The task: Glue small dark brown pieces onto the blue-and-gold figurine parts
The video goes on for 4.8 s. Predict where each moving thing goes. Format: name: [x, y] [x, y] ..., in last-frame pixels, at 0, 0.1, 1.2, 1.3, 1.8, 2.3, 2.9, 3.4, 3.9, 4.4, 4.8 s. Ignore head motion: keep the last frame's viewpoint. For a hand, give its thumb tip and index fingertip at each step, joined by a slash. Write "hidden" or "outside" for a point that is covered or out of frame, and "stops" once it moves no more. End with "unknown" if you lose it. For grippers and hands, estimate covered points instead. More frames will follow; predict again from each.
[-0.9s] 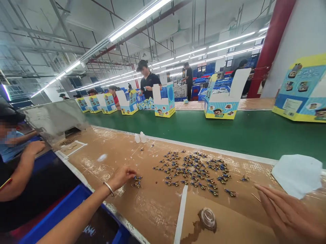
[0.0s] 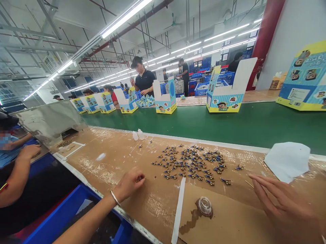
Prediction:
left hand: [143, 178]/[144, 181] [149, 183]/[148, 185] [155, 178]/[153, 180] [156, 179]/[154, 181] [164, 199]/[163, 206] [158, 205]/[166, 202] [160, 202]/[158, 201] [161, 209]/[161, 210] [166, 207]/[167, 209] [166, 206]/[167, 206] [166, 204]/[170, 204]

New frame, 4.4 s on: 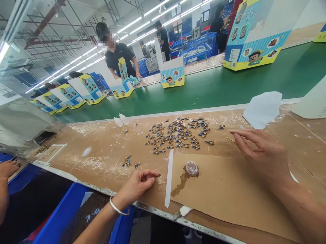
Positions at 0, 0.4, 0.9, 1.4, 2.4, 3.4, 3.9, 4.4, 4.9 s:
blue-and-gold figurine part: hidden hidden [144, 186] [153, 177] [171, 158] [179, 161] [196, 163] [196, 165] [163, 168]
left hand: [156, 179]/[159, 178] [156, 178]/[161, 176] [155, 185]/[162, 178] [156, 178]/[154, 176] [172, 157]/[169, 155] [177, 165]/[178, 163] [192, 163]/[196, 163] [193, 163]/[198, 165] [162, 171]/[158, 169]
right hand: [236, 135]/[233, 133] [236, 135]/[233, 133] [236, 135]/[233, 133] [237, 136]/[233, 132] [244, 134]/[237, 130] [243, 135]/[235, 132] [243, 134]/[237, 132] [244, 133]/[237, 132] [247, 135]/[241, 132]

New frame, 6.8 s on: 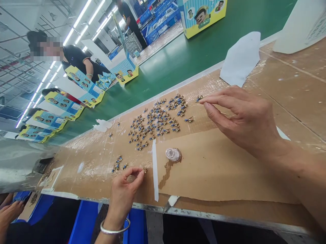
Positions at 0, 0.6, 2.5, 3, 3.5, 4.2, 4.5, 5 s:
blue-and-gold figurine part: [145, 170] [145, 170] hidden hidden [133, 162] hidden hidden hidden

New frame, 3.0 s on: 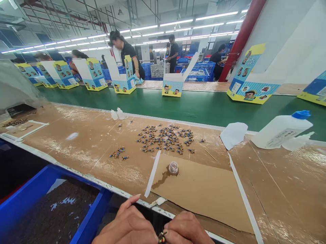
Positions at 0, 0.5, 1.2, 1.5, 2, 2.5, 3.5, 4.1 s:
pile of blue-and-gold figurine parts: [166, 139] [166, 139] [166, 139] [165, 141] [167, 139] [168, 135] [166, 137] [176, 124]

